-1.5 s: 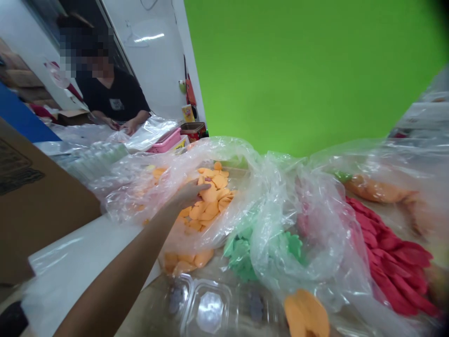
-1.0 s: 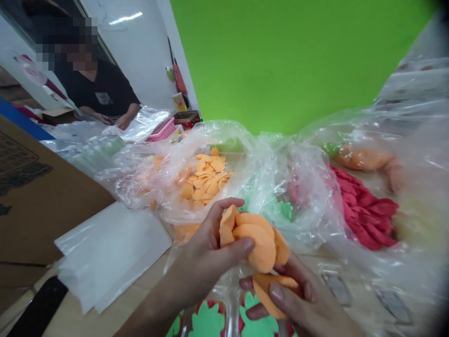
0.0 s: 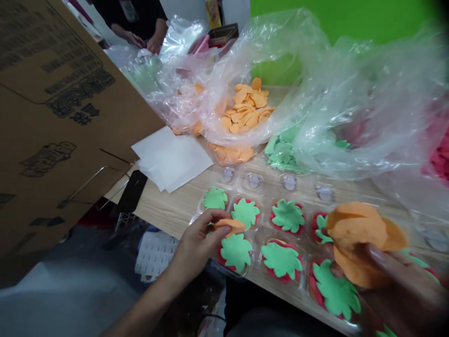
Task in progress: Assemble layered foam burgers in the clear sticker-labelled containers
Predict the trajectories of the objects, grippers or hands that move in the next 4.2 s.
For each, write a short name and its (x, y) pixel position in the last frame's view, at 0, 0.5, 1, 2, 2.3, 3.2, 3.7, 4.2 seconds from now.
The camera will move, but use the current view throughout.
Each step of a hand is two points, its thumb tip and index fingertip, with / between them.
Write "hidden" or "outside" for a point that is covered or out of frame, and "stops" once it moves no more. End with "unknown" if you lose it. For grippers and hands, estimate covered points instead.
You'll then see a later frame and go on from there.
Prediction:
stack of orange foam slices: (363, 243) (347, 243) (361, 248) (372, 258) (364, 261) (370, 309) hidden hidden
orange foam slice: (230, 226) (239, 251) (233, 246) stops
orange foam slice: hidden hidden hidden (302, 277) (292, 269) stops
orange foam slice: hidden hidden hidden hidden hidden (347, 244) (345, 228) (345, 228)
left hand: (227, 227)/(230, 223) (232, 271)/(242, 258) (284, 250)/(287, 248) (297, 272)/(306, 266) (305, 255)/(311, 239) (348, 239)/(355, 236) (426, 280)/(435, 279) (428, 258)/outside
right hand: (360, 246)/(350, 233) (341, 248)/(332, 240) (361, 249)/(348, 241) (372, 243)/(350, 233) (368, 253)/(342, 241) (358, 276)/(329, 269) outside/(400, 242) outside

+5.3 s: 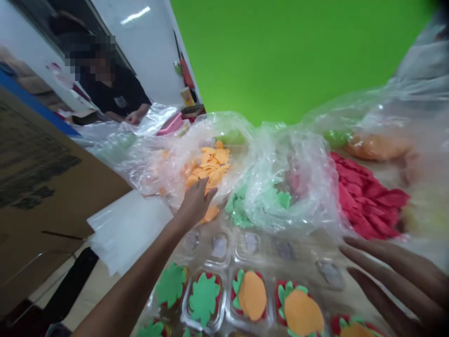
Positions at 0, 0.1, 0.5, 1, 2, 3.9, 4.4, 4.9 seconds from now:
left hand: (220, 195)/(221, 194) (220, 198)/(219, 203) (210, 201)/(207, 213) (233, 177)/(228, 172) unknown

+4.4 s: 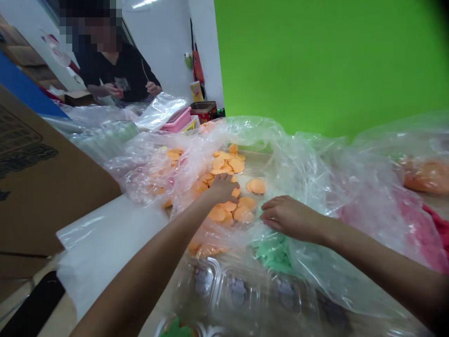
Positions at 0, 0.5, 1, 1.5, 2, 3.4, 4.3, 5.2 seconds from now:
bunch of orange foam slices: hidden hidden hidden (251, 223) outside hidden outside hidden
left hand: (238, 202)/(240, 189) (220, 191)/(217, 183) (221, 209)/(219, 194) (245, 243)/(249, 204) outside/(301, 305) outside outside unknown

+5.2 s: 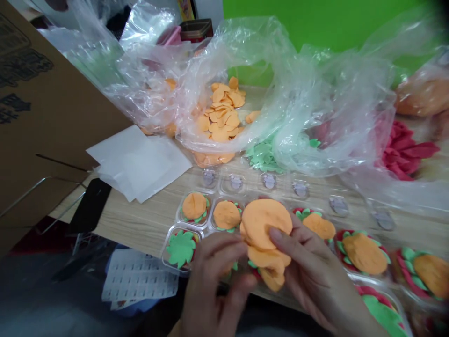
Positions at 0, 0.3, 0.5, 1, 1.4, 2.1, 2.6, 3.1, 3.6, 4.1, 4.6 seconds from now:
bunch of orange foam slices: (267, 238) (256, 259) (245, 248) (245, 279) (229, 221) (249, 108) hidden hidden hidden hidden hidden
orange foam slice: hidden hidden hidden hidden hidden hidden hidden hidden (215, 107) (176, 180) (188, 225)
left hand: (242, 265)/(245, 243) (240, 235)/(246, 223) (227, 230)/(231, 209) (221, 268)/(222, 262) (217, 204)/(218, 203) (220, 120)/(225, 120) (215, 148)/(213, 153) (222, 140)/(220, 136) (208, 115)/(214, 104) (172, 183)/(179, 179) (168, 219)/(180, 209)
right hand: (270, 228)/(259, 196) (260, 274)/(254, 200) (256, 286)/(252, 207) (265, 281)/(246, 237) (254, 227)/(245, 207) (241, 106)/(237, 106) (224, 124)/(217, 114) (233, 123)/(235, 121) (221, 98)/(218, 113) (218, 137)/(217, 134) unknown

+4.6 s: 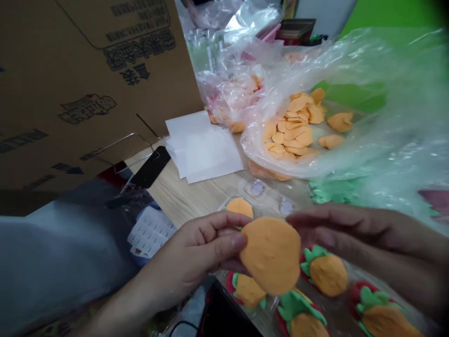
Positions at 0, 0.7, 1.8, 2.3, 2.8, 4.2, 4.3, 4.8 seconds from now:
orange foam slice: (271, 254) (213, 245) hidden hidden hidden (231, 247) stops
orange foam slice: hidden hidden hidden (330, 130) hidden outside hidden hidden
left hand: (248, 234)/(259, 227) (211, 236)/(218, 235) (296, 148)/(285, 156) (320, 142)/(318, 143) unknown

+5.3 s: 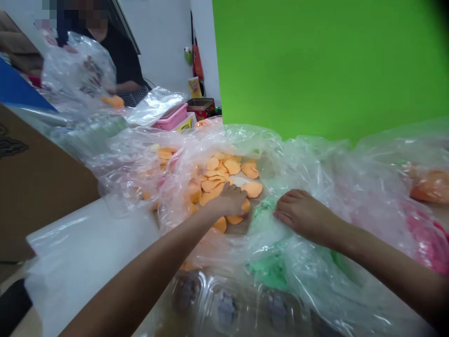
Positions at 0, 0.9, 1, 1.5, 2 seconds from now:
orange foam slice: hidden (254, 216) (255, 239) hidden hidden
left hand: (247, 213)/(245, 199) (249, 228)/(258, 197) (247, 250)/(259, 230) unknown
right hand: (276, 211)/(282, 219) (247, 190)/(248, 185) (249, 191)/(250, 185) (250, 184)/(251, 180) unknown

